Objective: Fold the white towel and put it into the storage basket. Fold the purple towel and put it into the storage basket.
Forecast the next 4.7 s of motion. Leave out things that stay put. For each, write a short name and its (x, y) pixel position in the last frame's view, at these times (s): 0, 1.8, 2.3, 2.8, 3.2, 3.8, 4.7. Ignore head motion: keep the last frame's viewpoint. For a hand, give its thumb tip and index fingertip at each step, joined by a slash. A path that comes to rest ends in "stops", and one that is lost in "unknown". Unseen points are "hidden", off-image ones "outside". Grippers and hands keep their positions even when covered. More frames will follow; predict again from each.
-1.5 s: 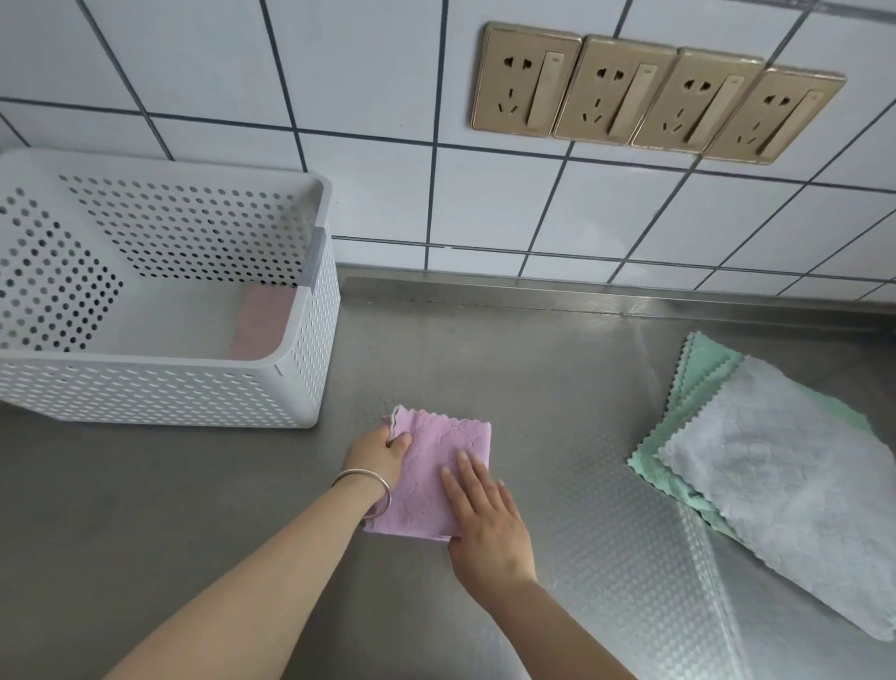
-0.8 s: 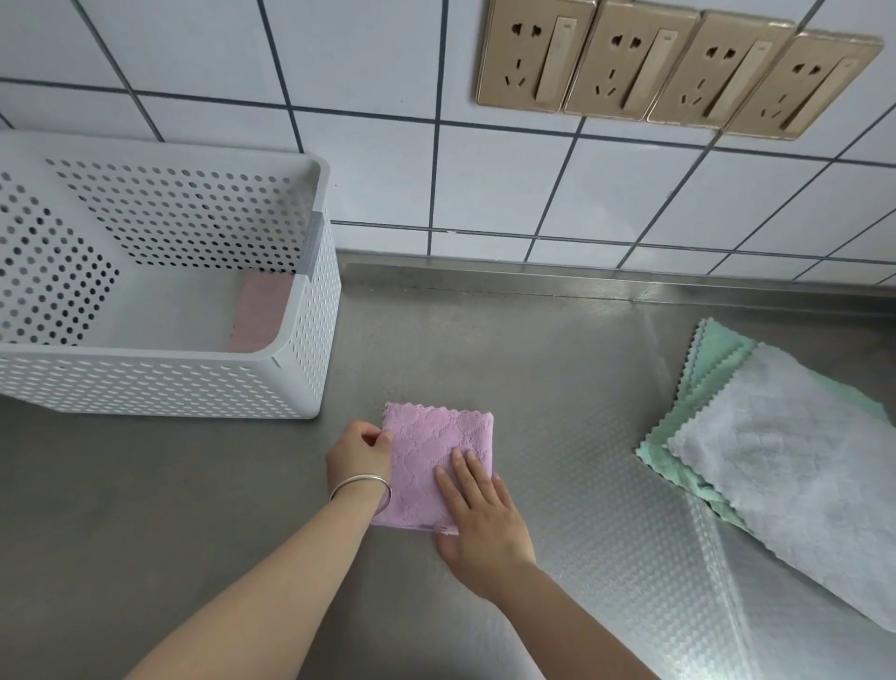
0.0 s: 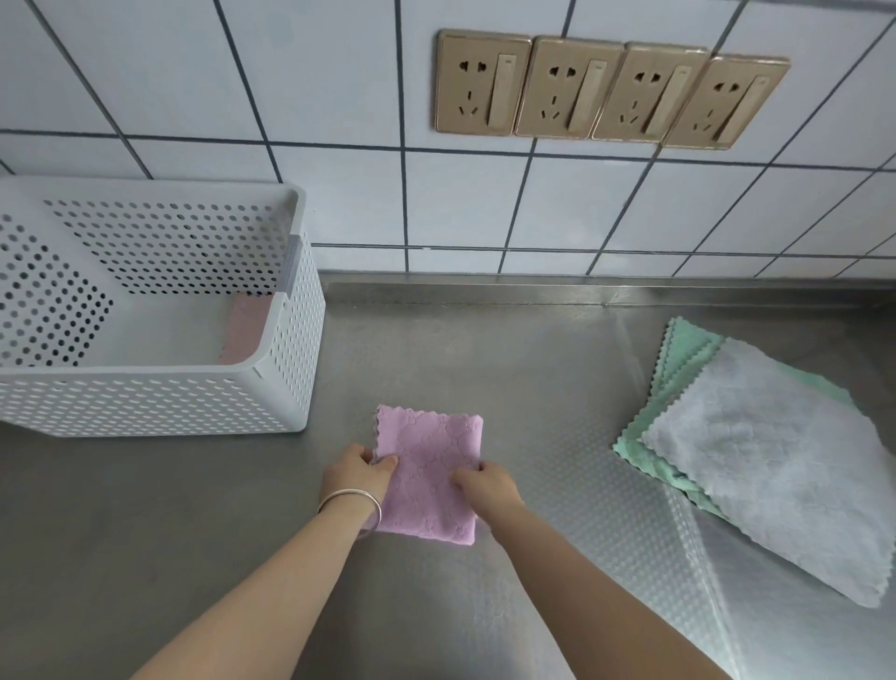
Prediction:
purple and white towel: (427, 474) (130, 316) (158, 334) (167, 341) (158, 328) stops
purple and white towel: (777, 456) (777, 456) (777, 456) (777, 456) (777, 456) (777, 456) (813, 456)
left hand: (393, 455)/(378, 464) (84, 309)/(88, 308) (102, 318)/(107, 321) (135, 337)/(137, 317) (145, 259)/(157, 275) (574, 428)/(587, 420) (682, 448)/(666, 459)
right hand: (458, 478)/(459, 483) (187, 321)/(191, 320) (216, 340)/(208, 336) (194, 343)/(198, 310) (161, 258)/(169, 265) (572, 451)/(559, 430) (705, 468)/(701, 483)

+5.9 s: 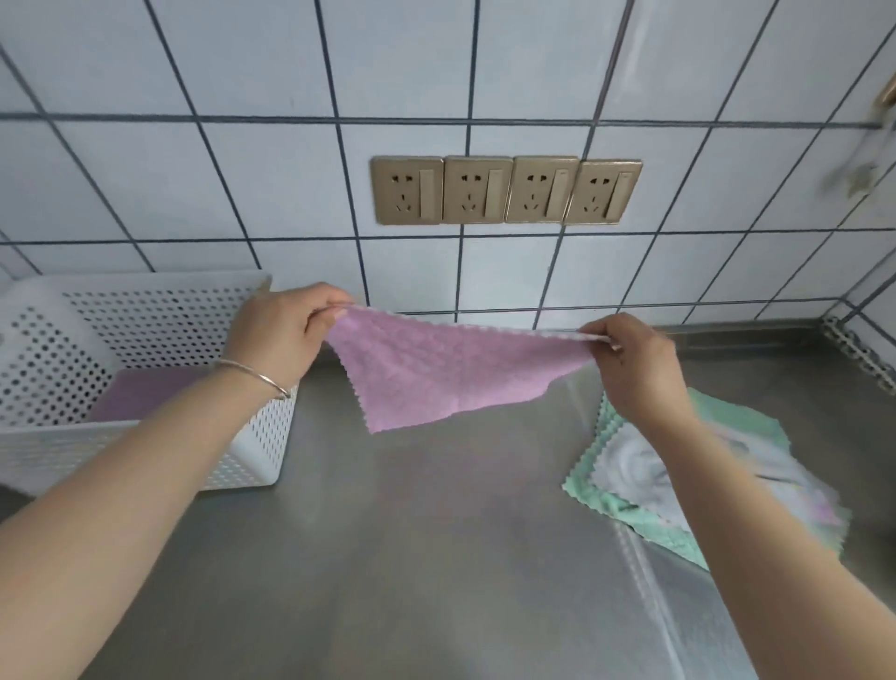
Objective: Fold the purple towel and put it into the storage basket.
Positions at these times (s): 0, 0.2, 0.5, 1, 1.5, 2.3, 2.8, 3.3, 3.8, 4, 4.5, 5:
purple and white towel: (455, 365) (442, 437) (446, 517) (450, 530) (452, 531) (449, 526) (449, 527) (448, 516) (444, 554) (445, 530) (447, 513) (447, 510)
left hand: (339, 303)/(346, 298) (329, 443)/(343, 438) (366, 586)/(370, 584) (356, 487)/(354, 502) (363, 452)/(362, 461) (403, 602)/(396, 598) (372, 630)/(384, 627) (353, 581)/(367, 568) (347, 555)/(343, 563) (355, 500)/(353, 511) (361, 465)/(353, 474) (365, 463)/(342, 458)
right hand: (603, 345)/(583, 335) (563, 456)/(553, 450) (558, 583)/(538, 590) (540, 513)/(539, 516) (542, 465)/(537, 482) (500, 607)/(497, 590) (544, 636)/(520, 617) (552, 653)/(538, 630) (544, 569)/(544, 578) (539, 512)/(537, 518) (530, 474)/(532, 478) (530, 473)/(549, 477)

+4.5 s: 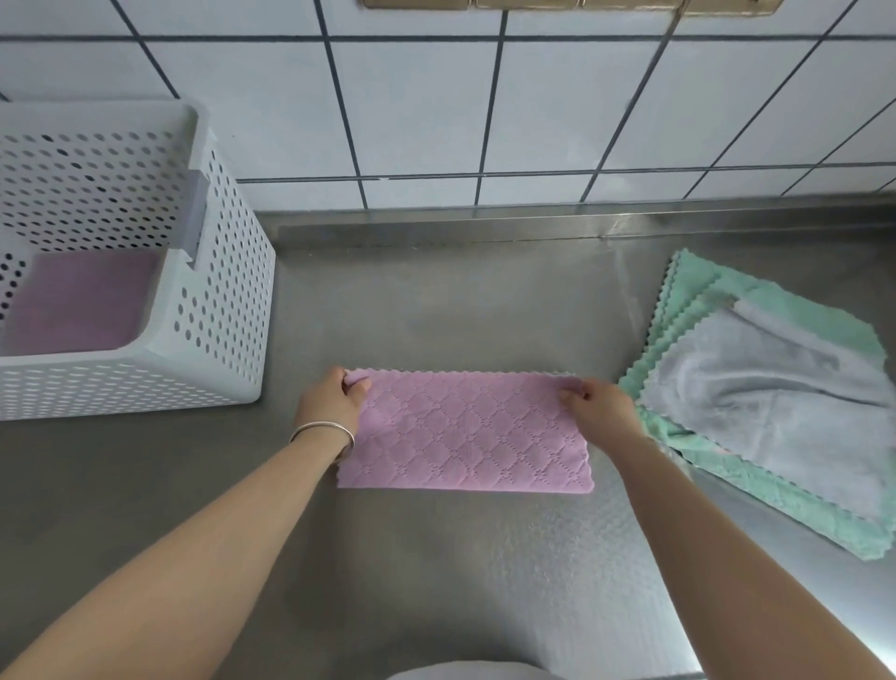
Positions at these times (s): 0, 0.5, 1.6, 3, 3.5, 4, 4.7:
purple and white towel: (465, 430) (465, 429) (431, 425) (405, 428) (393, 428) (396, 428) (384, 434)
left hand: (362, 377)/(353, 386) (367, 376)/(339, 370) (504, 387)/(505, 399) (364, 400)/(346, 381) (352, 400)/(345, 387) (349, 407)/(330, 412) (307, 406)/(301, 429)
right hand: (565, 391)/(565, 391) (566, 390)/(587, 394) (512, 430)/(516, 416) (406, 505)/(418, 433) (388, 480)/(401, 418) (457, 412)/(462, 403) (446, 381)/(446, 410)

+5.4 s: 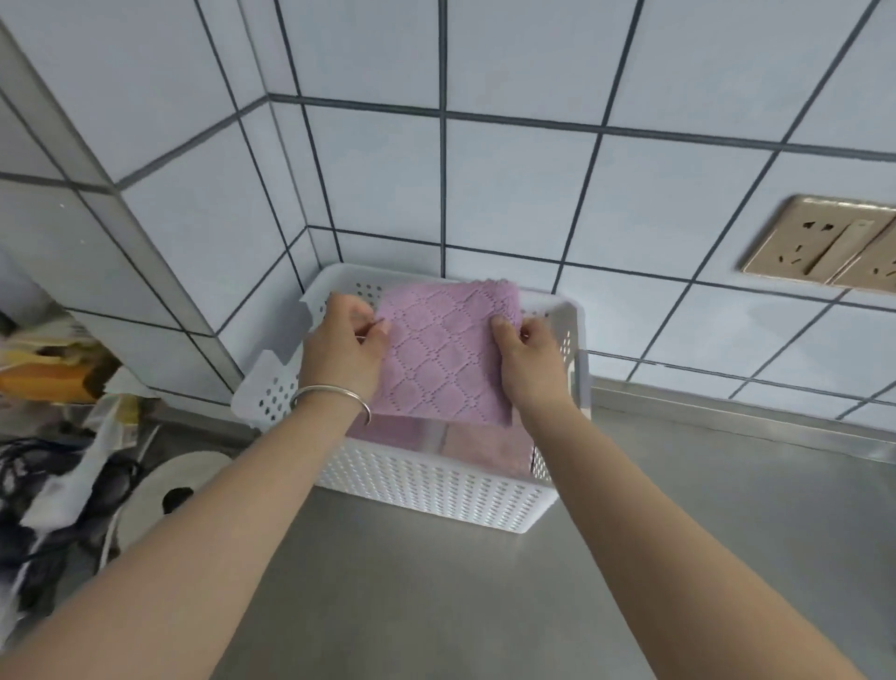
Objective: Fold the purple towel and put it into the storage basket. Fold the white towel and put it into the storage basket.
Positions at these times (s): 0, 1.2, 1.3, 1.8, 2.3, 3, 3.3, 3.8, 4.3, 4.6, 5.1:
purple and white towel: (442, 351) (394, 403) (391, 404) (425, 404) stops
purple and white towel: outside outside outside outside outside outside outside outside (830, 452) (737, 565) (718, 618)
left hand: (386, 316)/(373, 313) (372, 409)/(375, 380) (370, 418)/(378, 379) (534, 343)/(546, 341) outside outside outside outside (726, 379)/(719, 366) (663, 614)/(618, 601) (640, 599)/(622, 597)
right hand: (498, 313)/(497, 340) (399, 408)/(411, 378) (402, 413)/(411, 383) (550, 332)/(548, 316) outside outside outside outside outside (879, 662)/(849, 648) outside

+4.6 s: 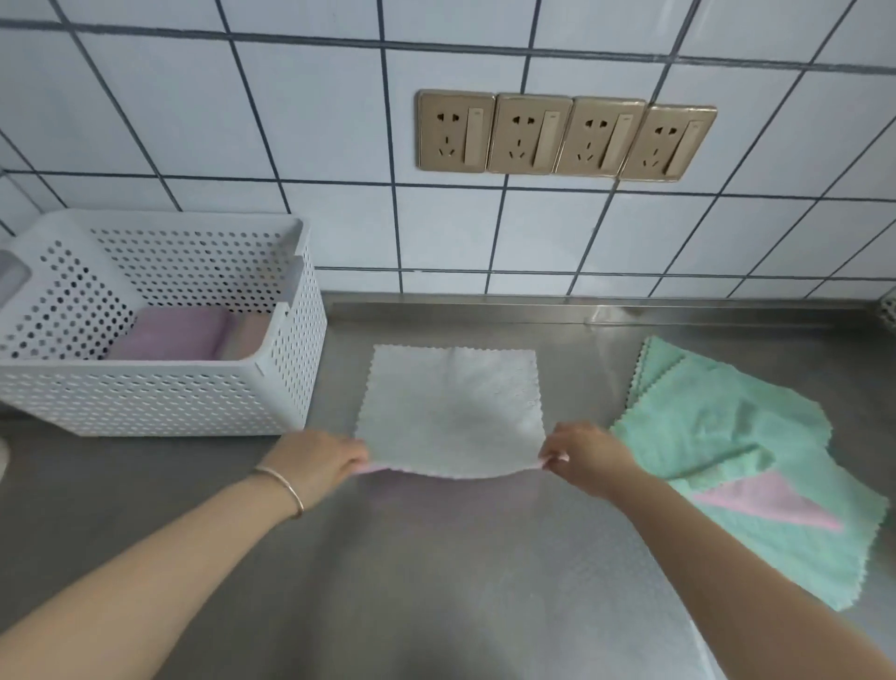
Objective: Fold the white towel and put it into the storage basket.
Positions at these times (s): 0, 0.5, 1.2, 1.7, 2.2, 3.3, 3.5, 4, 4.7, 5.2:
purple and white towel: (451, 414) (455, 462) (456, 465) (455, 453) (454, 459) (460, 517) (458, 498) (458, 487) stops
left hand: (377, 460)/(355, 463) (390, 462)/(383, 467) (371, 389)/(373, 397) (412, 467)/(414, 462) (373, 616)/(391, 551) (362, 515)/(360, 527) (363, 468)/(369, 474) (368, 438)/(370, 440) (449, 489)/(447, 462) (492, 514)/(490, 465)
right hand: (543, 456)/(532, 454) (517, 490)/(532, 497) (544, 414)/(554, 423) (508, 489)/(500, 468) (524, 597)/(518, 542) (550, 533)/(545, 542) (540, 469)/(542, 476) (539, 445)/(540, 448) (549, 476)/(576, 468) (548, 507)/(555, 510)

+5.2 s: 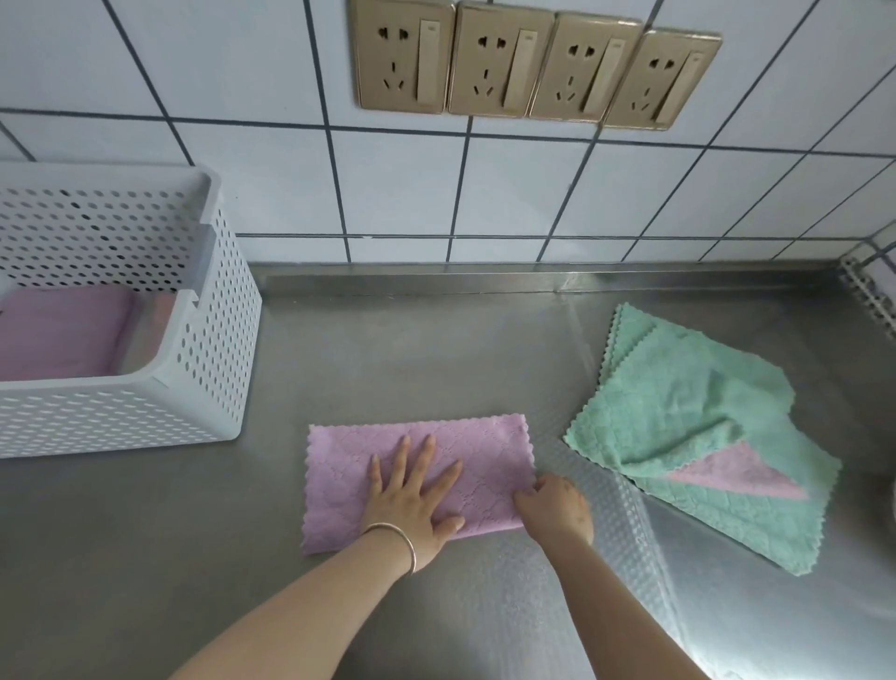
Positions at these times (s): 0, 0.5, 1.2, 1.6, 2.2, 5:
purple and white towel: (420, 481) (372, 476) (365, 485) (364, 484) (358, 486) (54, 331)
left hand: (464, 510)/(460, 455) (430, 429)/(429, 456) (335, 463)/(313, 436) (322, 465)/(311, 441) (320, 474)/(292, 477) outside
right hand: (523, 495)/(529, 496) (418, 499)/(416, 483) (400, 549)/(393, 452) (406, 562)/(383, 479) (409, 478)/(407, 453) (108, 292)/(131, 292)

